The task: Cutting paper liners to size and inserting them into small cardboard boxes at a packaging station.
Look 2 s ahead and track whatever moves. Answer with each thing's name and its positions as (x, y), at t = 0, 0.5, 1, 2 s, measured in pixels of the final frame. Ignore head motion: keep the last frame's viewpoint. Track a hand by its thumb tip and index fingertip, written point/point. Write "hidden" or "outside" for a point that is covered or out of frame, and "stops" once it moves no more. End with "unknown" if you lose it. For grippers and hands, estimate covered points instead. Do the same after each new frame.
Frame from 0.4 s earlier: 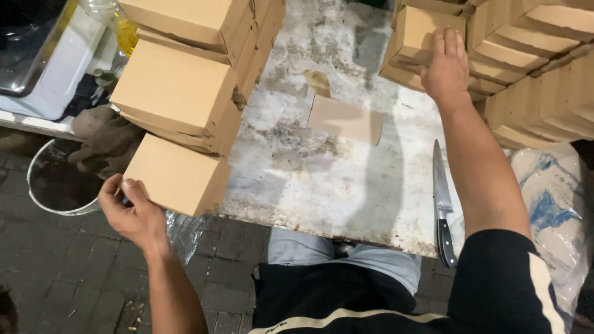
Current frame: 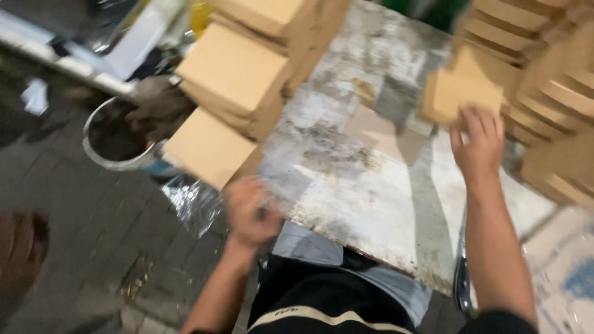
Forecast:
small brown cardboard box: (467, 88) (397, 221) (384, 211) (384, 211)
left hand: (275, 202)/(266, 192) (379, 247)/(395, 223) (379, 167)/(367, 161) (367, 133)/(351, 112)
right hand: (459, 126)/(461, 111) (408, 239)/(409, 229) (393, 256)/(410, 242) (394, 259)/(407, 248)

